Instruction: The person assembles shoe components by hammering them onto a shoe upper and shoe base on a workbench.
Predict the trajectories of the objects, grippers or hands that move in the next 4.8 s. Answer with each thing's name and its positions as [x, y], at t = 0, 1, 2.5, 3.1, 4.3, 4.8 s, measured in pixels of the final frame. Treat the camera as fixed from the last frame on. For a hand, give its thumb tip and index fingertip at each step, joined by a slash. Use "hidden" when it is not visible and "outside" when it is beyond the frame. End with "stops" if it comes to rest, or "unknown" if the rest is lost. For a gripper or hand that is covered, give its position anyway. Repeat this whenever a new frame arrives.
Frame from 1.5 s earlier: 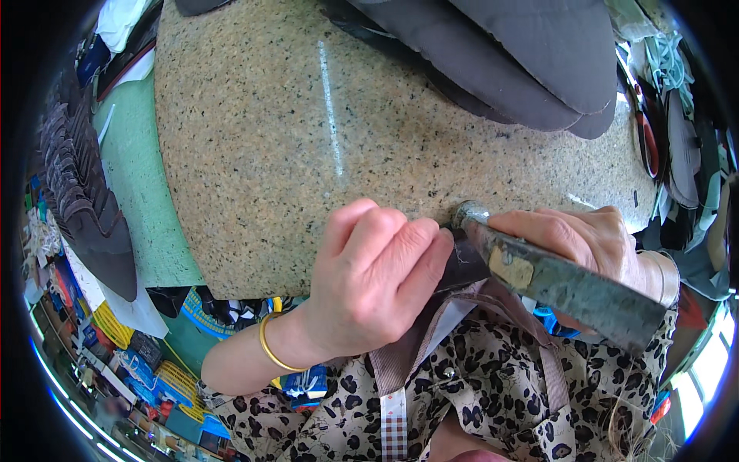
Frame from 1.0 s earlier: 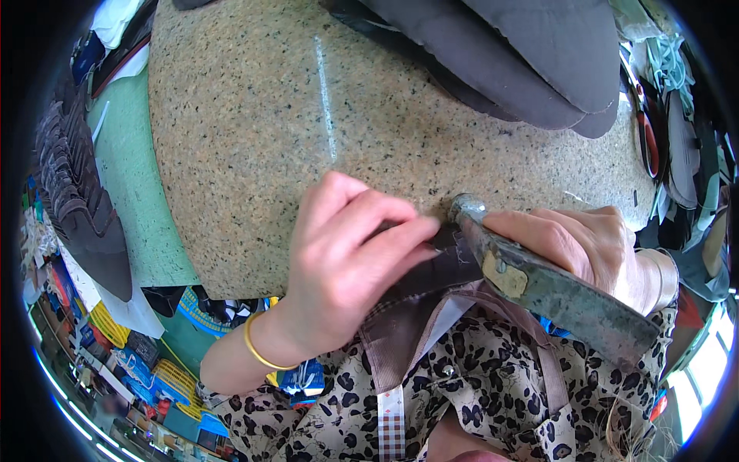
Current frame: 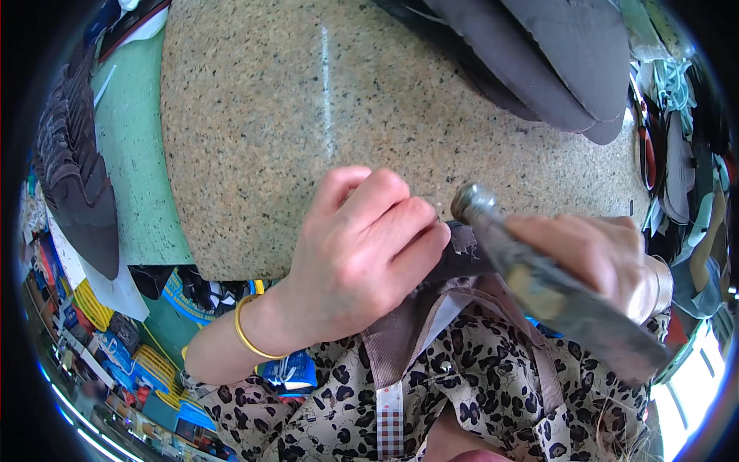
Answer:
metal hammer: [548, 291] [553, 273] [535, 255] [526, 263] [658, 47] hidden
dark brown shoe upper: [460, 254] [457, 255] [469, 246] [473, 245] [529, 8] [529, 8]
left hand: [412, 255]/[432, 228] [420, 228]/[436, 208] [419, 257]/[418, 228] [418, 267]/[424, 237] unknown
right hand: [512, 264]/[517, 205] [518, 272]/[510, 212] [500, 256]/[482, 204] [492, 259]/[472, 208] [630, 40]/[627, 6] unknown

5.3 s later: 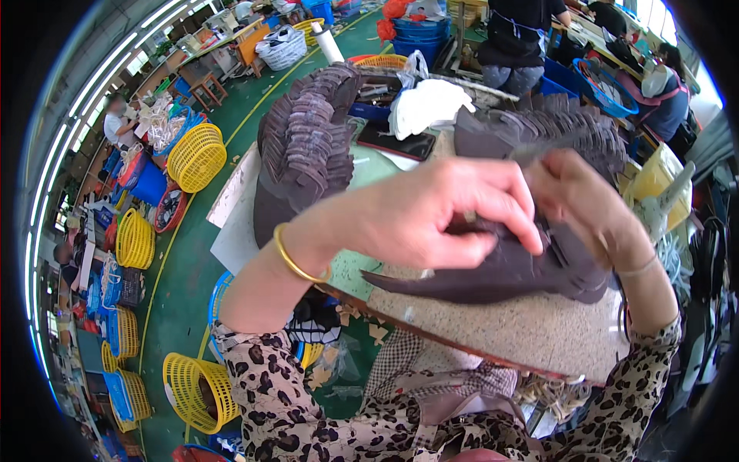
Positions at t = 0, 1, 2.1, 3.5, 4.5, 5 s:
metal hammer: [543, 156] [549, 389] [559, 367] [557, 363] [547, 363] [555, 354]
dark brown shoe upper: [485, 268] [471, 373] [489, 383] [493, 385] [479, 386] [488, 384]
left hand: [489, 245]/[526, 250] [502, 347]/[521, 338] [498, 347]/[514, 336] [481, 357]/[501, 342] [480, 355]/[495, 343] [493, 341]/[504, 332]
right hand: [525, 181]/[528, 195] [531, 397]/[545, 355] [542, 368]/[552, 335] [539, 366]/[542, 332] [529, 369]/[532, 338] [539, 360]/[542, 330]

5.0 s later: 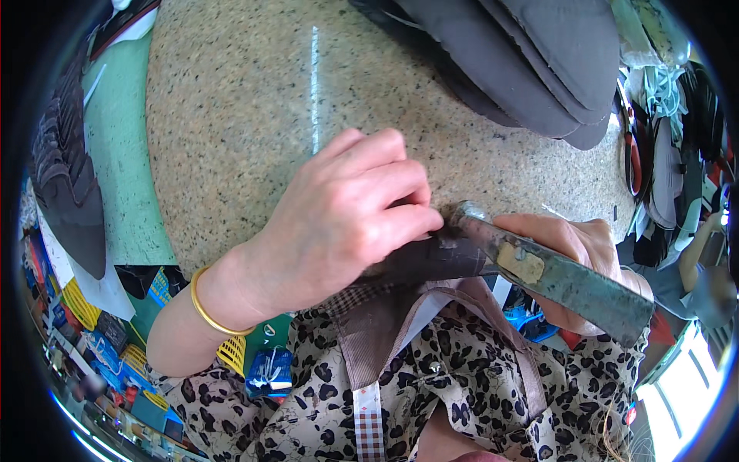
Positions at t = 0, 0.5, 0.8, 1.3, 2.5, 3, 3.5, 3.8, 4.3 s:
metal hammer: [540, 271] [527, 301] [516, 303] [509, 304] [505, 295] [617, 209] [628, 48] [614, 47] hidden
dark brown shoe upper: [433, 260] [448, 265] [443, 266] [436, 263] [442, 261] outside stops
left hand: [408, 240]/[426, 219] [404, 253]/[411, 235] [399, 263]/[408, 238] [389, 277]/[402, 246] [403, 279]/[393, 267] [434, 295]/[429, 282] unknown
right hand: [507, 273]/[507, 216] [494, 283]/[490, 224] [484, 296]/[473, 231] [478, 301]/[462, 237] [479, 284]/[454, 235] [616, 231]/[617, 188] [584, 29]/outside [565, 27]/outside outside

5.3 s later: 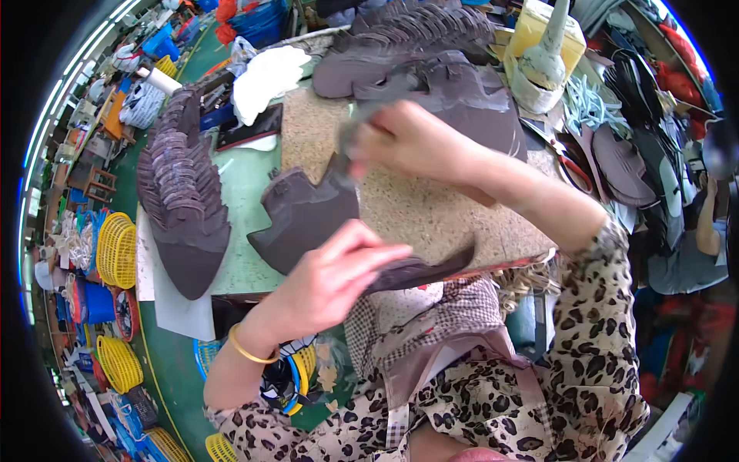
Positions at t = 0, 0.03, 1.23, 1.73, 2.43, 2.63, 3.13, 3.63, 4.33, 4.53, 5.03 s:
metal hammer: [369, 115] [387, 151] [537, 268] [527, 272] [518, 259] [521, 248] [521, 248] [514, 250] [508, 253] stops
dark brown shoe upper: [410, 271] [418, 278] [468, 264] [474, 262] [474, 263] [463, 266] [473, 265] [465, 265] stops
left hand: [370, 273]/[403, 246] [389, 278]/[423, 256] [452, 255]/[470, 243] [451, 259]/[466, 241] [449, 263]/[461, 238] [439, 270]/[451, 240] [445, 274]/[455, 250] [432, 280]/[447, 252] [438, 275]/[445, 255] [436, 275]/[442, 256] [435, 281]/[437, 259]
right hand: [359, 128]/[363, 133] [385, 162]/[387, 170] [521, 276]/[512, 238] [501, 272]/[503, 238] [500, 259]/[494, 227] [503, 256]/[494, 228] [502, 258]/[490, 221] [502, 261]/[486, 222] [495, 258]/[481, 224] [493, 259]/[478, 228] [490, 262]/[470, 230]

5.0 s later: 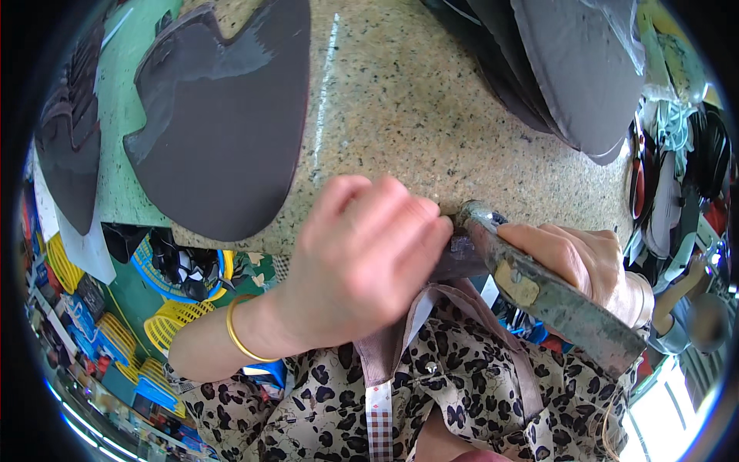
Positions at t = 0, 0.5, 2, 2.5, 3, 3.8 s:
metal hammer: [543, 295] [528, 290] [525, 275] [561, 252] [588, 386] [519, 426]
dark brown shoe upper: [462, 254] [451, 255] [450, 260] [458, 249] [692, 163] [697, 155]
dark brown shoe upper: [219, 121] [219, 121] [219, 121] [219, 121] [219, 121] [332, 276]
left hand: [414, 256]/[428, 223] [402, 260]/[419, 230] [415, 268]/[417, 247] [428, 280]/[427, 252] [624, 59]/[640, 37] [351, 300]/[409, 233]
right hand: [512, 278]/[509, 218] [500, 285]/[490, 221] [491, 257]/[474, 222] [495, 248]/[478, 210] outside/[515, 377] outside/[440, 446]

